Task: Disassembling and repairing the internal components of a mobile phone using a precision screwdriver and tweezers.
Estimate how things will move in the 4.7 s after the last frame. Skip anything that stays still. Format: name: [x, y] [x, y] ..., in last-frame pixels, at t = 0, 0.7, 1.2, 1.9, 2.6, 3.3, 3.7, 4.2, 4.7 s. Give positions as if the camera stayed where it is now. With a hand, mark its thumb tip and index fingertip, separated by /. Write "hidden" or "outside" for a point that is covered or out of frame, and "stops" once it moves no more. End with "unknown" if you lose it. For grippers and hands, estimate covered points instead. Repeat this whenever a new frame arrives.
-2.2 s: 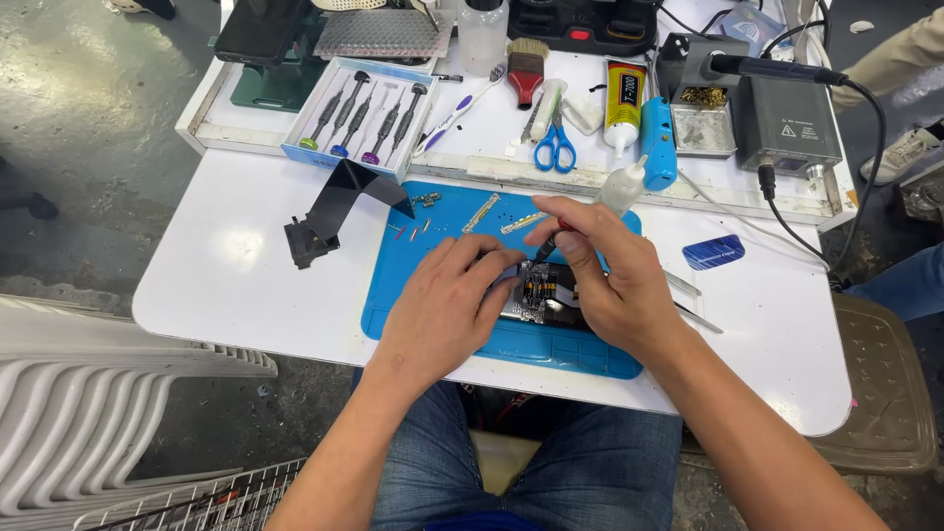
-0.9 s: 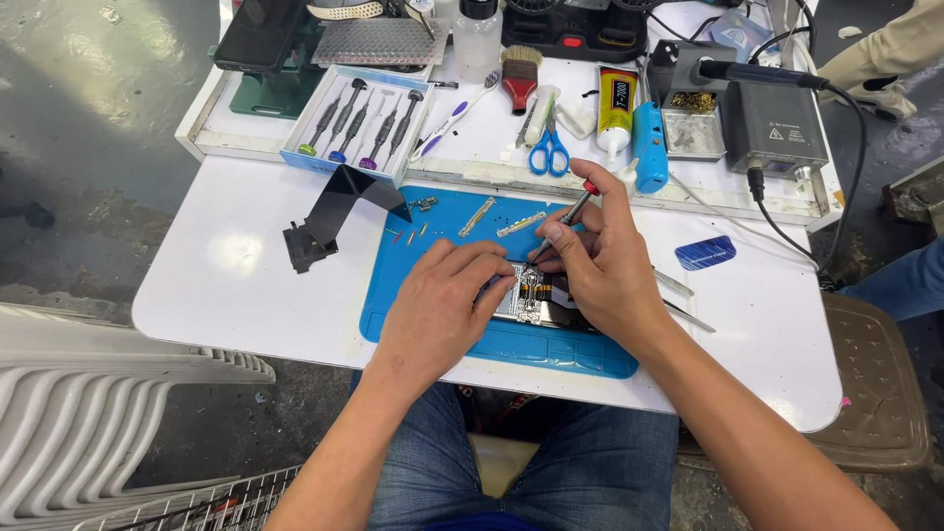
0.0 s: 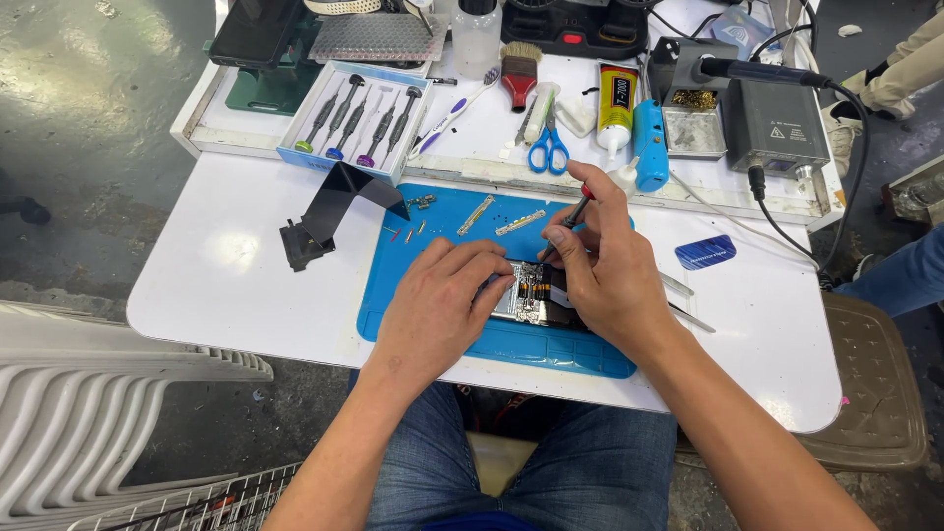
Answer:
red-capped precision screwdriver: [566, 224] [549, 243] [547, 244] [553, 241] [555, 240] [549, 248] [556, 244] [563, 247] [570, 228]
right hand: [556, 230]/[576, 165] [542, 241]/[528, 205] [553, 236]/[527, 204] [537, 246]/[530, 198] [541, 247]/[541, 195] [553, 236]/[521, 209] [562, 224]/[527, 198] [553, 246]/[541, 204] [553, 243]/[567, 172]

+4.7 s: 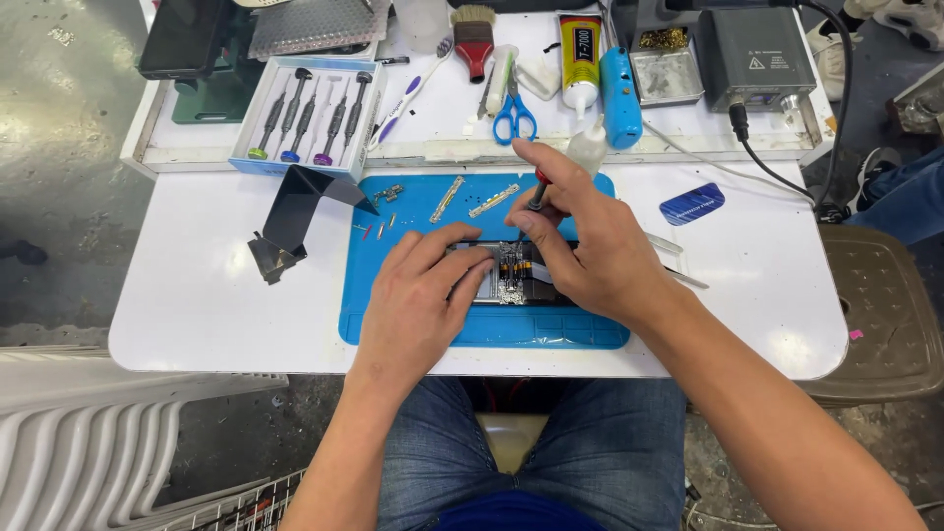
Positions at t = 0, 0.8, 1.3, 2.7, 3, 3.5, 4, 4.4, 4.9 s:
red-capped precision screwdriver: [534, 202] [529, 213] [522, 216] [525, 221] [529, 221] [528, 218] [526, 228] [528, 226] [526, 211]
left hand: [484, 264]/[489, 252] [486, 266]/[489, 254] [486, 266]/[491, 252] [477, 259]/[478, 253] [475, 261]/[478, 254] [390, 252]/[397, 244] [383, 254]/[390, 241] [354, 256]/[379, 231] [492, 265]/[497, 250]
right hand: [519, 220]/[521, 143] [517, 216]/[505, 170] [516, 232]/[494, 170] [517, 234]/[492, 184] [514, 226]/[496, 189] [533, 212]/[497, 175] [531, 212]/[498, 177] [531, 212]/[494, 180] [517, 227]/[503, 158]

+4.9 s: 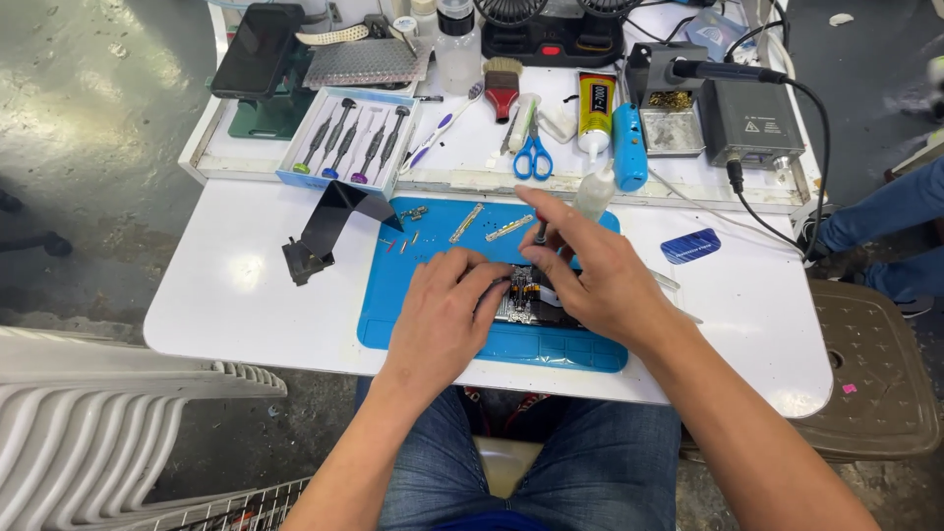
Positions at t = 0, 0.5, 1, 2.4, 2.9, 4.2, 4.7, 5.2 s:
red-capped precision screwdriver: [538, 239] [541, 234] [534, 238] [522, 255] [518, 253] [544, 233] stops
left hand: [504, 286]/[509, 273] [493, 275]/[496, 269] [495, 275]/[497, 273] [403, 268]/[418, 258] [487, 275]/[501, 263] [413, 266]/[419, 262] [403, 267]/[417, 257] [522, 319]/[511, 274]
right hand: [529, 253]/[523, 191] [529, 246]/[537, 180] [524, 248]/[529, 185] [531, 238]/[499, 212] [515, 253]/[494, 218] [535, 240]/[545, 171] [538, 245]/[542, 180] [536, 244]/[540, 180]

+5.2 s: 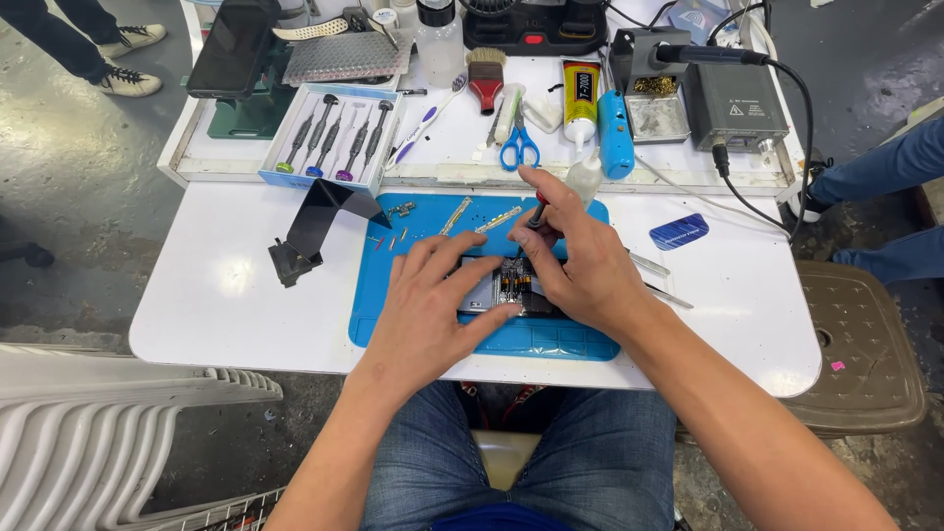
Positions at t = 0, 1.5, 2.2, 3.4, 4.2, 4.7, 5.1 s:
red-capped precision screwdriver: [533, 221] [518, 237] [524, 238] [539, 223] [540, 217] [548, 208] [551, 224]
left hand: [514, 309]/[502, 265] [521, 315]/[499, 268] [520, 316]/[499, 269] [385, 256]/[404, 247] [511, 314]/[508, 271] [508, 317]/[505, 273] [514, 323]/[504, 270]
right hand: [525, 234]/[527, 169] [524, 231]/[502, 196] [518, 241]/[502, 194] [525, 234]/[544, 161] [530, 228]/[537, 162] [534, 218]/[551, 150] [530, 235]/[554, 159]

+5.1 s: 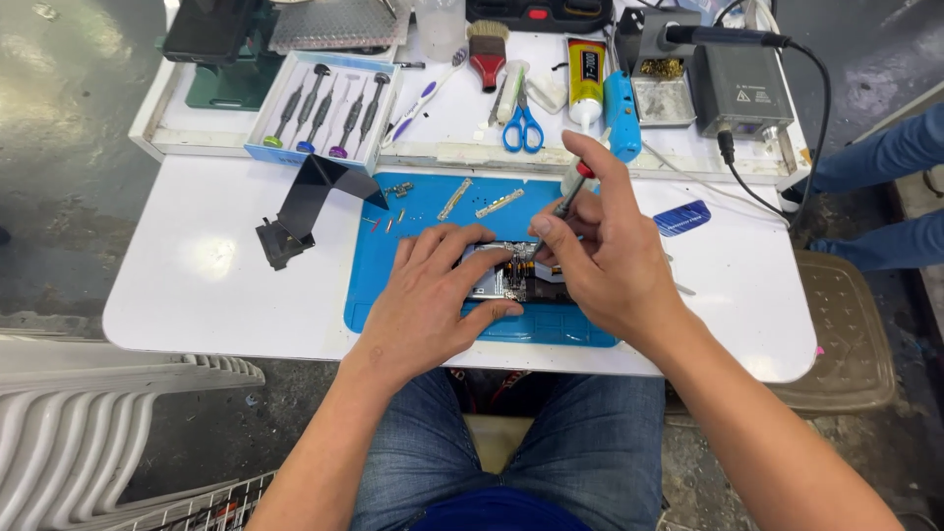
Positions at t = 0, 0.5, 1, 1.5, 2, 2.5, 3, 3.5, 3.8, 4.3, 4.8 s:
red-capped precision screwdriver: [562, 208] [567, 249] [552, 266] [529, 264] [535, 259] [548, 266] [554, 267] [580, 250] [562, 253] [550, 255] [547, 262]
left hand: [520, 310]/[509, 256] [507, 299]/[509, 256] [502, 299]/[509, 260] [502, 300]/[509, 261] [500, 302]/[508, 271] [500, 301]/[509, 276] [504, 297]/[509, 281] [503, 287]/[506, 282] [482, 263]/[482, 280] [493, 280]/[496, 273] [514, 287]/[522, 270]
right hand: [540, 220]/[568, 140] [547, 259]/[584, 197] [528, 272]/[528, 221] [528, 272]/[510, 232] [538, 252]/[519, 216] [546, 257]/[520, 225] [534, 274]/[547, 215] [560, 257]/[613, 194] [541, 261]/[578, 197] [532, 265]/[556, 203] [545, 273]/[534, 229]

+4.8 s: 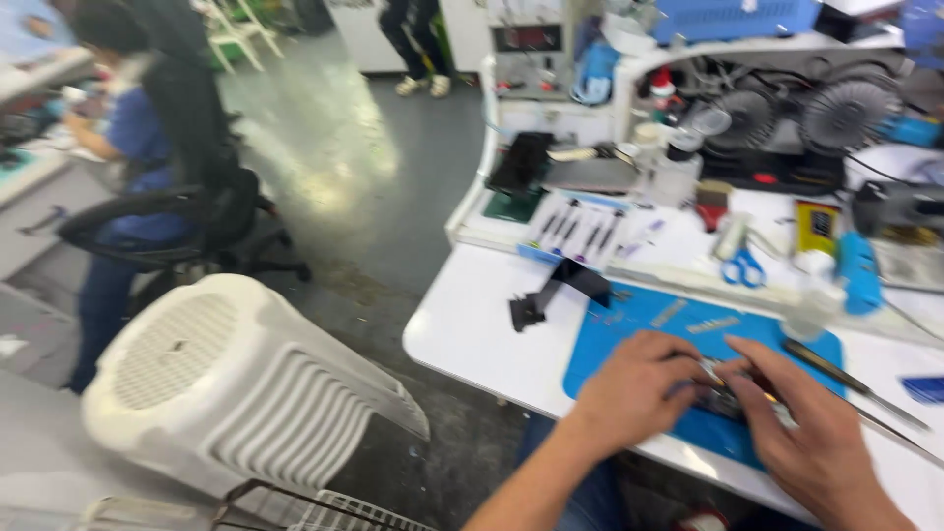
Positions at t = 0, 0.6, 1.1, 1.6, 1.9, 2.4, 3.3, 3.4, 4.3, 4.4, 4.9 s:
red-capped precision screwdriver: [742, 372] [719, 371] [745, 369] [763, 381] [778, 377] [758, 380] [721, 376] [733, 376] [727, 376] [721, 380] [732, 377]
left hand: [699, 390]/[708, 377] [683, 399]/[684, 387] [682, 386]/[688, 380] [689, 390]/[698, 388] [695, 397]/[703, 395] [688, 390]/[693, 386] stops
right hand: [739, 381]/[733, 341] [717, 384]/[716, 340] [732, 372]/[742, 332] [741, 392]/[789, 338] [753, 386]/[820, 334] [733, 388]/[775, 336] [705, 383]/[711, 341] [719, 385]/[724, 342] [716, 383]/[706, 347] [705, 379]/[700, 346] [734, 371]/[734, 335]

